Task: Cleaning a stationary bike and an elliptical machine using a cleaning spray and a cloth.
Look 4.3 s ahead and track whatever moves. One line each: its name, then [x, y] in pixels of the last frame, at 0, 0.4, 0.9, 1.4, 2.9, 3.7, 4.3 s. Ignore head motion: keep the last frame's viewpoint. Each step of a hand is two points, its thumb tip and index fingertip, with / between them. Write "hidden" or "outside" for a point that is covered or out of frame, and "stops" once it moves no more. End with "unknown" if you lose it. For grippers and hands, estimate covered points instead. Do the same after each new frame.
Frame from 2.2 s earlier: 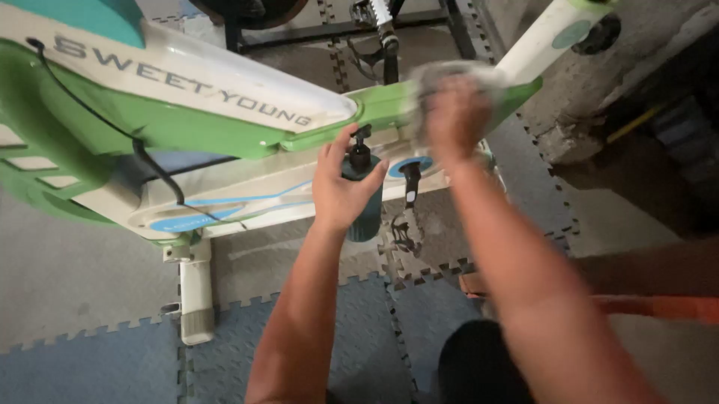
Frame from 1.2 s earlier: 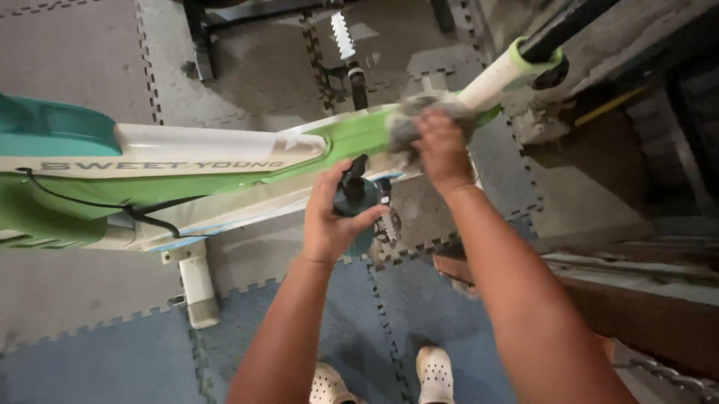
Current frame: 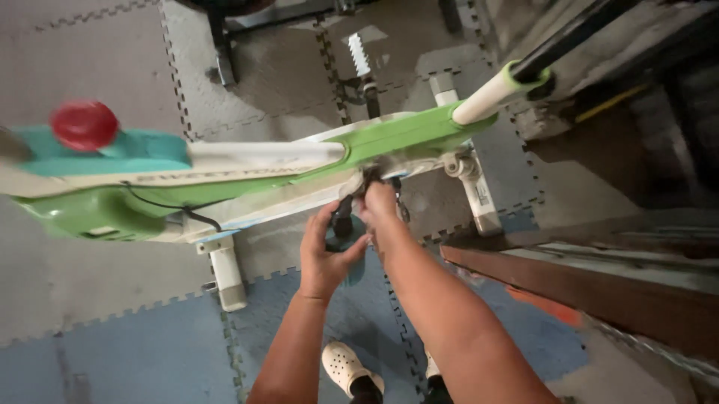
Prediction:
dark teal spray bottle: [346, 239] [392, 226] [461, 121] [472, 112] [457, 104] [447, 106] [415, 122]
gray cleaning cloth: [368, 182] [503, 148] [536, 69] [535, 93] [495, 109] [482, 123] [501, 95]
left hand: [375, 239]/[338, 199] [427, 235]/[390, 174] [503, 145]/[475, 66] [502, 132]/[485, 65] [467, 123]/[462, 73] [456, 134]/[450, 82] [426, 147]/[419, 100]
right hand: [367, 187]/[363, 187] [526, 145]/[538, 137] [609, 67]/[593, 66] [522, 101]/[532, 91] [525, 85]/[501, 97] [495, 125]/[495, 120] [463, 113]/[467, 125]

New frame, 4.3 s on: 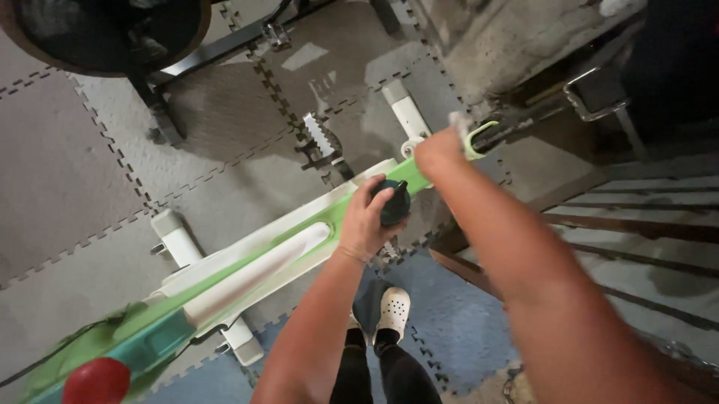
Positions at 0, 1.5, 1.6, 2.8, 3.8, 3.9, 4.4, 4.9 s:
dark teal spray bottle: [391, 203] [440, 191] [468, 198] outside outside outside outside outside
gray cleaning cloth: [458, 126] [499, 179] [560, 190] [467, 245] outside outside outside outside
left hand: [405, 219]/[391, 189] [452, 209]/[439, 159] [482, 223]/[467, 161] outside outside outside outside outside
right hand: [427, 150]/[432, 157] [531, 153]/[508, 170] [588, 186]/[567, 187] [496, 250]/[501, 224] outside outside outside outside

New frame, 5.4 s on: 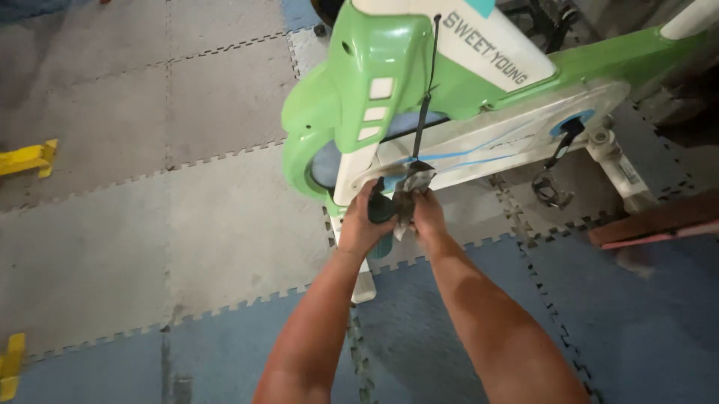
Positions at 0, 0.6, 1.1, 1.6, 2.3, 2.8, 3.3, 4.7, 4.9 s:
dark teal spray bottle: [380, 217] [373, 204] [356, 216] [355, 212] [328, 230] [329, 242] [328, 240] [346, 206] [346, 202]
gray cleaning cloth: [411, 193] [405, 173] [377, 177] [379, 171] [342, 178] [378, 149] [354, 173] [380, 126] [385, 125]
left hand: [398, 220]/[373, 178] [389, 206]/[370, 167] [368, 224]/[354, 186] [367, 222]/[350, 187] [343, 233]/[319, 198] [345, 243]/[316, 209] [344, 243]/[316, 207] [368, 208]/[334, 163] [367, 203]/[331, 159]
right hand: [412, 188]/[416, 186] [407, 169]/[412, 172] [363, 186]/[367, 171] [369, 188]/[362, 179] [367, 182]/[360, 175] [367, 168]/[368, 151] [355, 178]/[358, 166] [382, 145]/[368, 121] [389, 139]/[374, 120]

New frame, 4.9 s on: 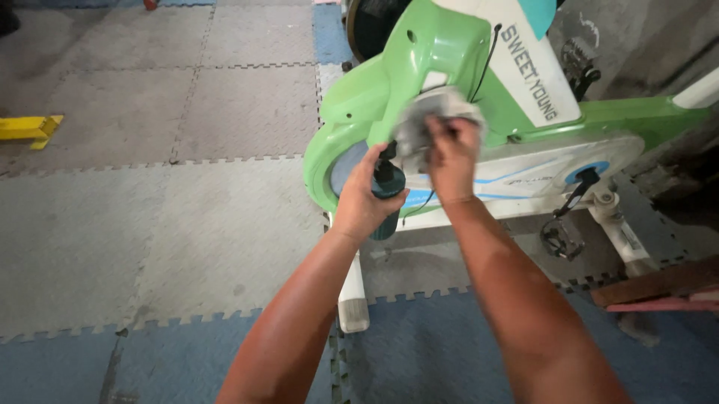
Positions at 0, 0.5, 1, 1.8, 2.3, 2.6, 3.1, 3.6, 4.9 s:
dark teal spray bottle: [386, 191] [392, 170] [367, 143] [272, 147] outside hidden hidden outside outside
gray cleaning cloth: [436, 123] [472, 70] [402, 43] [377, 64] outside hidden outside outside outside
left hand: [409, 196]/[382, 142] [418, 175]/[393, 116] [393, 136]/[359, 72] [306, 159]/[261, 98] outside unknown
right hand: [436, 141]/[428, 116] [463, 101]/[459, 61] [382, 88]/[370, 68] [376, 108]/[361, 97] outside unknown

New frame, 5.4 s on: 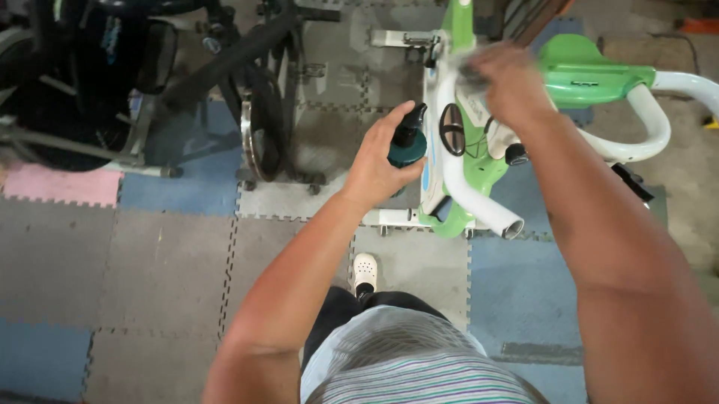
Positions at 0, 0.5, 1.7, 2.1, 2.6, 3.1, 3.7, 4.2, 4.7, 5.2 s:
dark teal spray bottle: [407, 143] [409, 113] [392, 140] [402, 154] [388, 184] [390, 198] [379, 207] [339, 172] [325, 155] [350, 151]
gray cleaning cloth: [476, 79] [463, 73] [519, 270] [468, 192] [471, 171] [476, 184] [474, 174] [493, 194] [459, 201] [472, 175]
left hand: [422, 162]/[408, 106] [418, 134]/[416, 77] [392, 165]/[421, 113] [395, 184]/[436, 133] [400, 211]/[452, 155] [422, 203]/[451, 159] [414, 211]/[437, 163] [370, 183]/[391, 134] [349, 168]/[375, 125] [374, 160]/[401, 112]
right hand: [502, 86]/[473, 62] [492, 81]/[465, 58] [484, 290]/[525, 278] [477, 217]/[485, 192] [502, 211]/[509, 181] [488, 206]/[488, 177] [491, 179]/[480, 156] [435, 200]/[460, 161] [441, 186]/[456, 192] [398, 179]/[438, 155]

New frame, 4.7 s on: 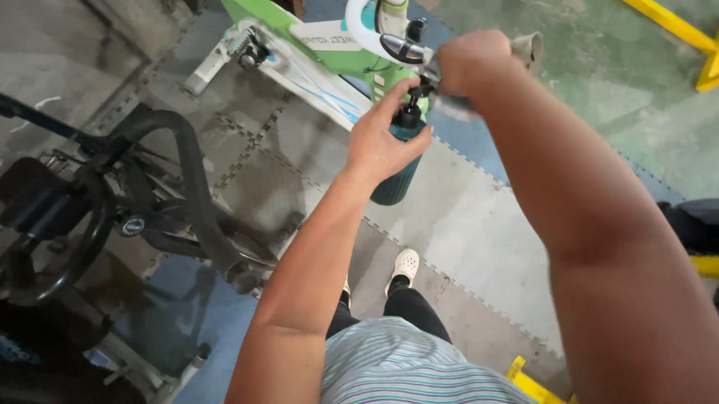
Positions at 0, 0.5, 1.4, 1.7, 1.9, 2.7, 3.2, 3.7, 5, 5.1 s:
dark teal spray bottle: [400, 147] [410, 124] [399, 102] [398, 102] [395, 104] [395, 106] [386, 114] [343, 120] [353, 81] [351, 73]
gray cleaning cloth: [477, 76] [489, 42] [486, 49] [465, 62] [451, 70] [453, 78] [511, 15] [383, 26] outside outside
left hand: [425, 134]/[414, 84] [432, 109]/[421, 54] [417, 86]/[415, 36] [419, 86]/[414, 37] [417, 85]/[411, 36] [415, 88]/[410, 43] [405, 98]/[388, 52] [356, 106]/[328, 71] [366, 70]/[336, 36] [364, 62]/[334, 29]
right hand: [456, 83]/[466, 75] [438, 109]/[446, 61] [454, 80]/[448, 42] [458, 78]/[463, 67] [450, 92]/[459, 82] [455, 96]/[466, 82] [544, 42]/[535, 21] [375, 65]/[349, 31] [379, 17]/outside [364, 14]/outside

